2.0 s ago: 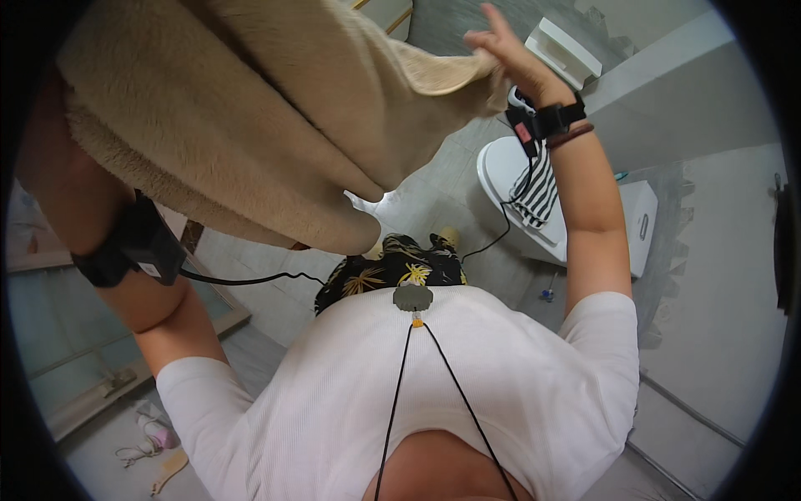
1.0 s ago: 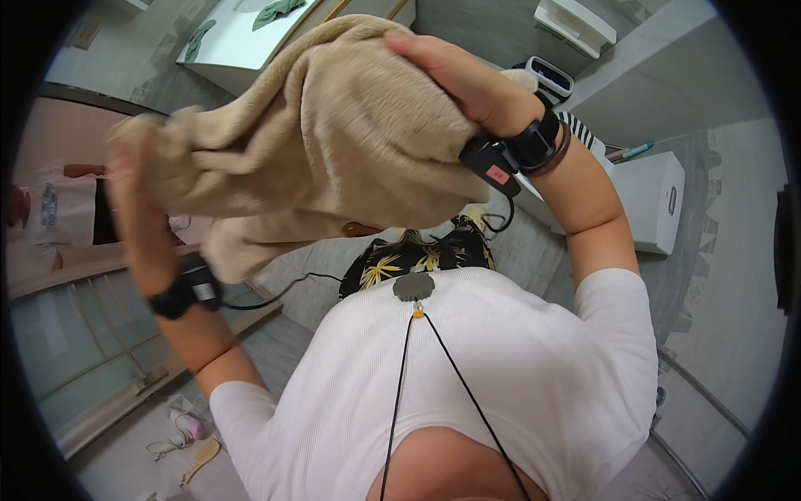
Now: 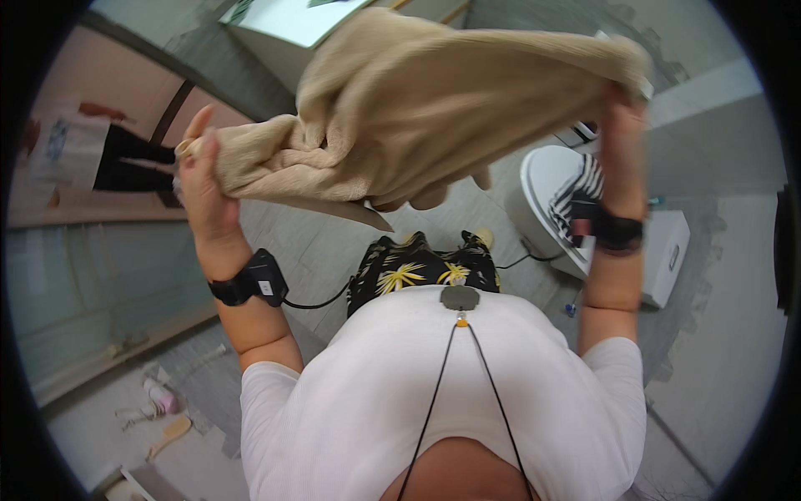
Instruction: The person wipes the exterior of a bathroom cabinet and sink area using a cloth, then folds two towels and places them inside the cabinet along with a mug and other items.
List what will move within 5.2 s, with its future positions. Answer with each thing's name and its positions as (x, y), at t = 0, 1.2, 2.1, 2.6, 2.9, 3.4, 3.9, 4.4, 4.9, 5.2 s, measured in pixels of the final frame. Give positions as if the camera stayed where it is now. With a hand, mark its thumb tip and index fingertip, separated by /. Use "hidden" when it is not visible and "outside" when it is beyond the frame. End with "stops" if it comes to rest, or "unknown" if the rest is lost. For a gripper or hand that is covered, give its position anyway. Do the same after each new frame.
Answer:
beige bath towel: (407, 113) (410, 136) (437, 136) (438, 152) (422, 172) (407, 147) (418, 137) (420, 165) (409, 191) (464, 160)
left hand: (214, 132)/(213, 107) (207, 156)/(213, 145) (256, 132)/(265, 119) (251, 145)/(257, 150) (211, 165)/(217, 164) (166, 136)/(177, 128) (152, 159)/(156, 151) (132, 232)/(124, 217) (181, 47)/(187, 27) (443, 66)/(472, 45)
right hand: (607, 89)/(597, 72) (689, 80)/(676, 74) (701, 115)/(693, 114) (691, 137)/(681, 131) (679, 173)/(670, 163) (680, 132)/(670, 120) (678, 136)/(676, 127) (725, 230)/(728, 214) (721, 113)/(716, 89) (531, 86)/(526, 58)

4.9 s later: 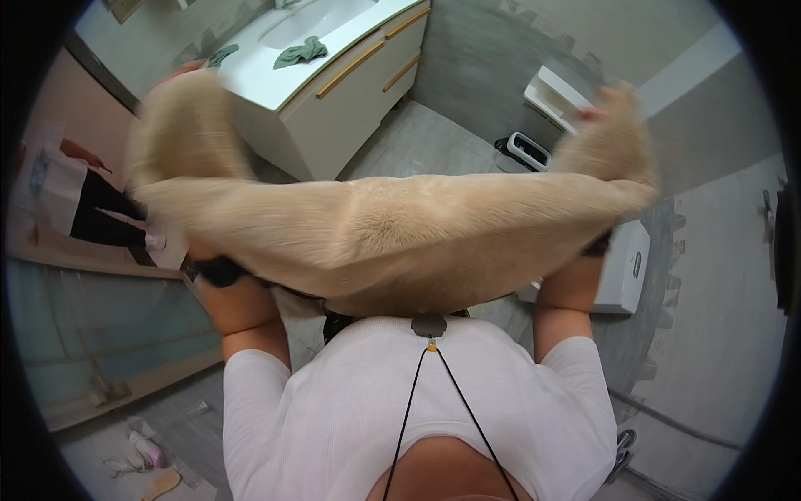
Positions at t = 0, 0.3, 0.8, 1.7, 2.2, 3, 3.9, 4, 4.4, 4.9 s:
beige bath towel: (394, 235) (431, 211) (425, 193) (411, 205) (411, 174) (399, 186) (369, 311) (366, 312) (273, 380) (174, 436)
left hand: (208, 111)/(212, 93) (412, 144)/(433, 130) (435, 148)/(445, 116) (405, 234)/(404, 220) (314, 181)/(309, 170) (273, 261)/(264, 245) (377, 333)/(355, 325) (368, 341)/(346, 333) (277, 418)/(263, 414) outside
right hand: (635, 132)/(631, 113) (474, 151)/(469, 133) (459, 157)/(451, 148) (445, 152)/(445, 145) (514, 130)/(514, 125) (480, 121)/(482, 103) (380, 247)/(359, 239) (375, 243)/(353, 229) (267, 317)/(249, 305) (135, 334)/(132, 330)

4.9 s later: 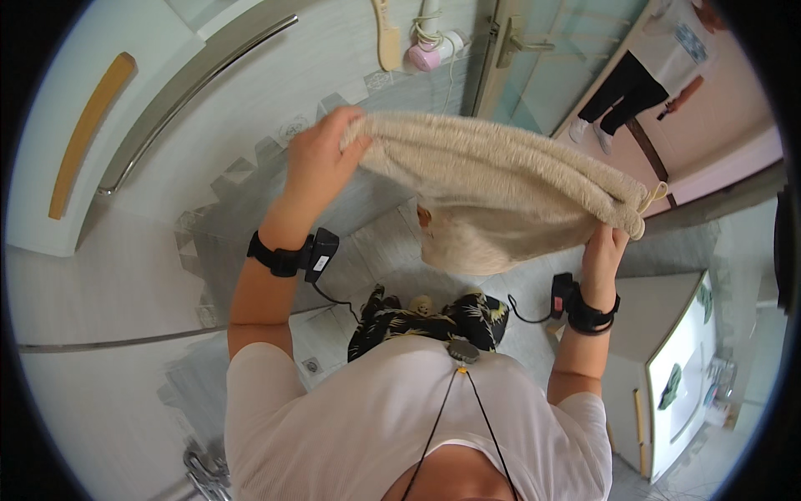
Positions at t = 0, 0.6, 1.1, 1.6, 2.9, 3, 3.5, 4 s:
beige bath towel: (491, 182) (405, 170) (468, 152) (472, 165) (261, 198) (274, 191) (381, 185) (385, 163)
left hand: (362, 145)/(361, 130) (285, 170)/(281, 162) (363, 222)/(372, 206) (438, 235)/(411, 210) (204, 188)/(215, 189) (183, 204)/(191, 196) (170, 308)/(168, 301) (170, 287)/(170, 280)
right hand: (600, 215)/(598, 202) (483, 187)/(467, 162) (524, 95)/(509, 82) (521, 124)/(509, 114) (234, 160)/(232, 160) (270, 118)/(263, 119) (524, 30)/(514, 30) (540, 35)/(531, 33)

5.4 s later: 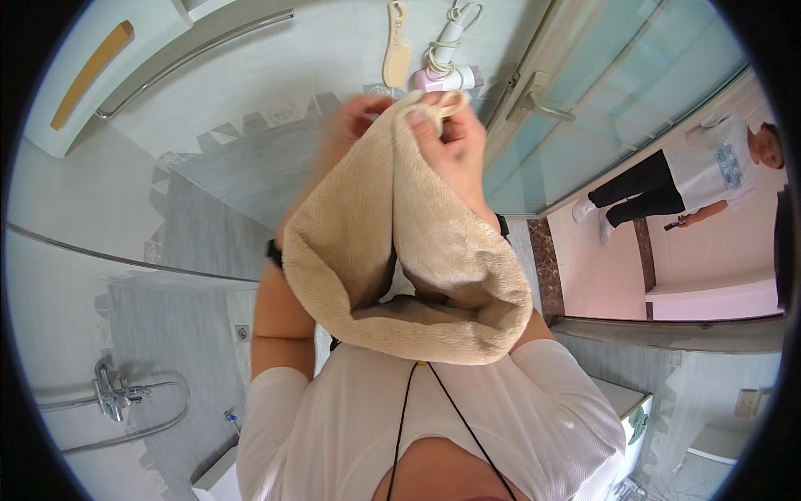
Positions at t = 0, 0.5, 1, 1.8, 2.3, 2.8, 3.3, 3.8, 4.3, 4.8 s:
beige bath towel: (403, 244) (422, 165) (387, 164) (353, 271) (377, 249) (395, 152) (385, 73) (269, 90) (218, 119) (217, 107)
left hand: (376, 111)/(379, 102) (332, 264)/(327, 232) (212, 247)/(209, 243) (330, 268)/(353, 259) (331, 263)/(353, 258) (295, 138)/(303, 118) (279, 10)/outside (156, 73)/(160, 54) (132, 97)/(124, 87) (148, 124)/(155, 122)
right hand: (418, 115)/(421, 110) (522, 87)/(526, 82) (558, 108)/(568, 91) (465, 205)/(415, 229) (455, 213)/(450, 213) (540, 151)/(497, 131) (511, 72)/(482, 56) (341, 22)/(334, 18) (237, 28)/(244, 25) (247, 67)/(266, 46)

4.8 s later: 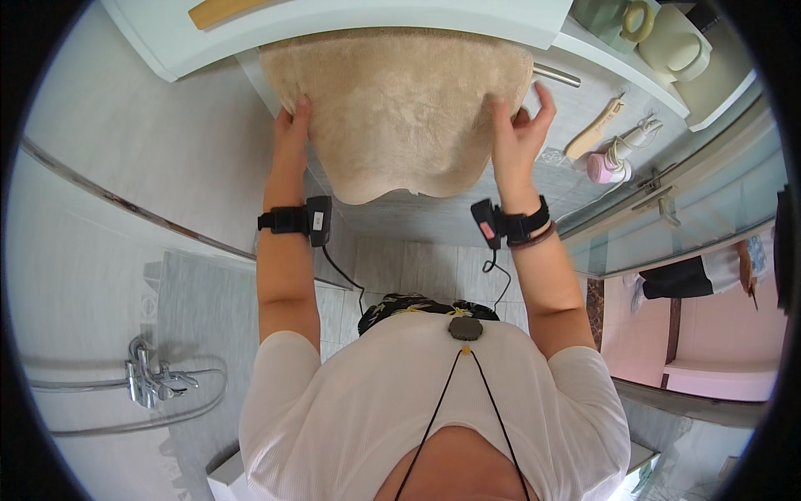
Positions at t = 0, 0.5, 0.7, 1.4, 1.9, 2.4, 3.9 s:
beige bath towel: (398, 110) (396, 142) (401, 114) (399, 121) (403, 122) (405, 97) (423, 113)
left hand: (305, 96)/(304, 94) (287, 59)/(288, 67) (273, 50)/(281, 50) (330, 127)/(322, 112) (341, 112)/(327, 82) (385, 174)/(352, 150) (361, 247)/(353, 246)
right hand: (496, 103)/(514, 87) (498, 90)/(486, 96) (507, 71)/(495, 70) (480, 145)/(478, 129) (528, 117)/(526, 102) (506, 132)/(504, 132) (493, 163)/(492, 161)

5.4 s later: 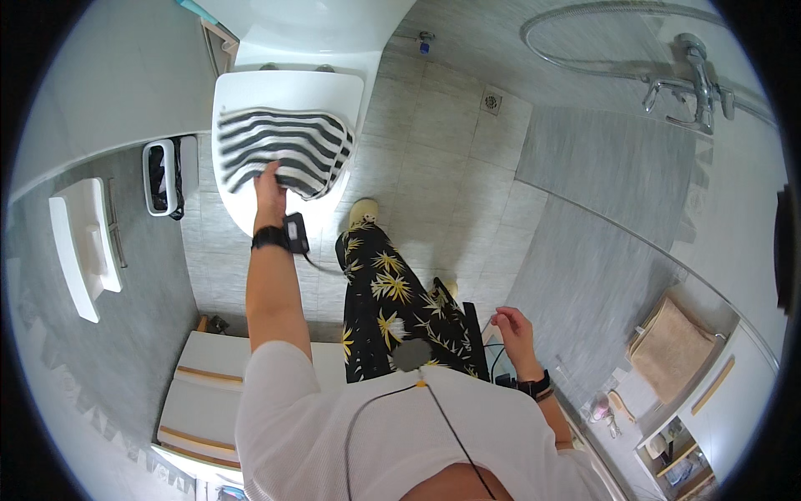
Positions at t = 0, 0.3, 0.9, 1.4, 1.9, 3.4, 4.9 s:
gray and white striped towel: (284, 150) (714, 412) (619, 461) (614, 459) (635, 411) (624, 373) (638, 384)
left hand: (281, 162)/(275, 158) (433, 284)/(445, 243) (566, 408)/(581, 391) (577, 401)/(585, 390) (594, 326)/(589, 316) (659, 342)/(664, 332) (663, 410)/(668, 405)
right hand: (501, 317)/(499, 312) (532, 293)/(525, 268) (590, 402)/(598, 388) (583, 412)/(588, 407) (551, 394)/(549, 392) (604, 389)/(607, 388) (584, 377)/(588, 375)

